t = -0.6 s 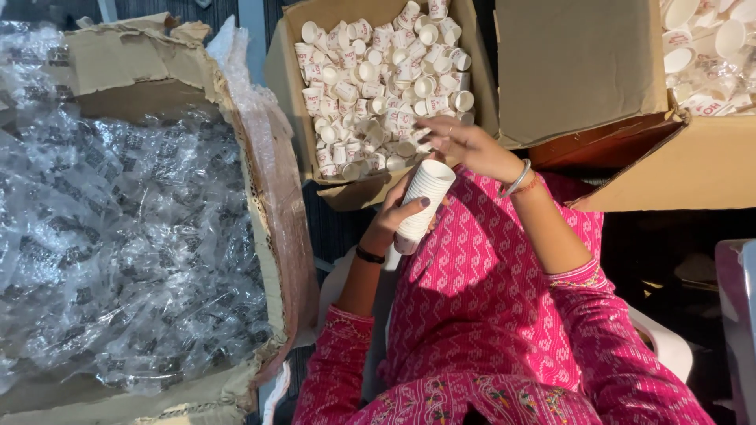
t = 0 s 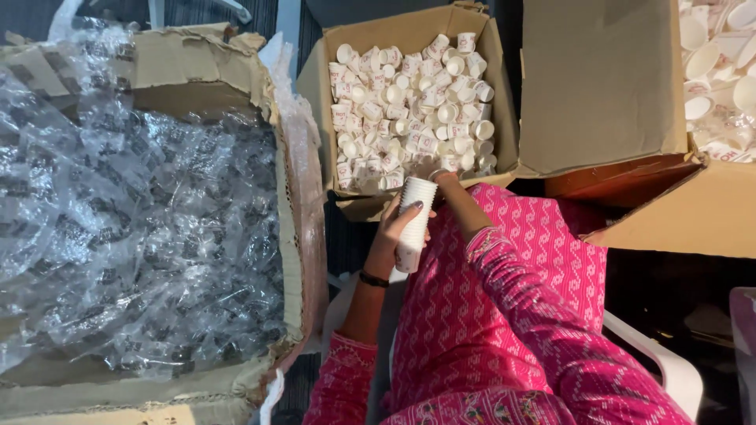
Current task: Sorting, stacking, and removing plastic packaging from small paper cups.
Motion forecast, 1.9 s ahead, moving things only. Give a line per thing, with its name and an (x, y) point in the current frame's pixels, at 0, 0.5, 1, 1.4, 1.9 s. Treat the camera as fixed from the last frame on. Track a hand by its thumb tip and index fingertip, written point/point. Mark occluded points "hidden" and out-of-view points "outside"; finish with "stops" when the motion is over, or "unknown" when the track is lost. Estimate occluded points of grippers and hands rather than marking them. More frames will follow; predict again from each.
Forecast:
small white paper cup: hidden hidden (416, 165) (454, 136) (450, 167)
right hand: (412, 187)/(412, 177) (411, 180)/(407, 177) (414, 170)/(412, 152) (440, 140)/(441, 127) (447, 177)/(436, 156)

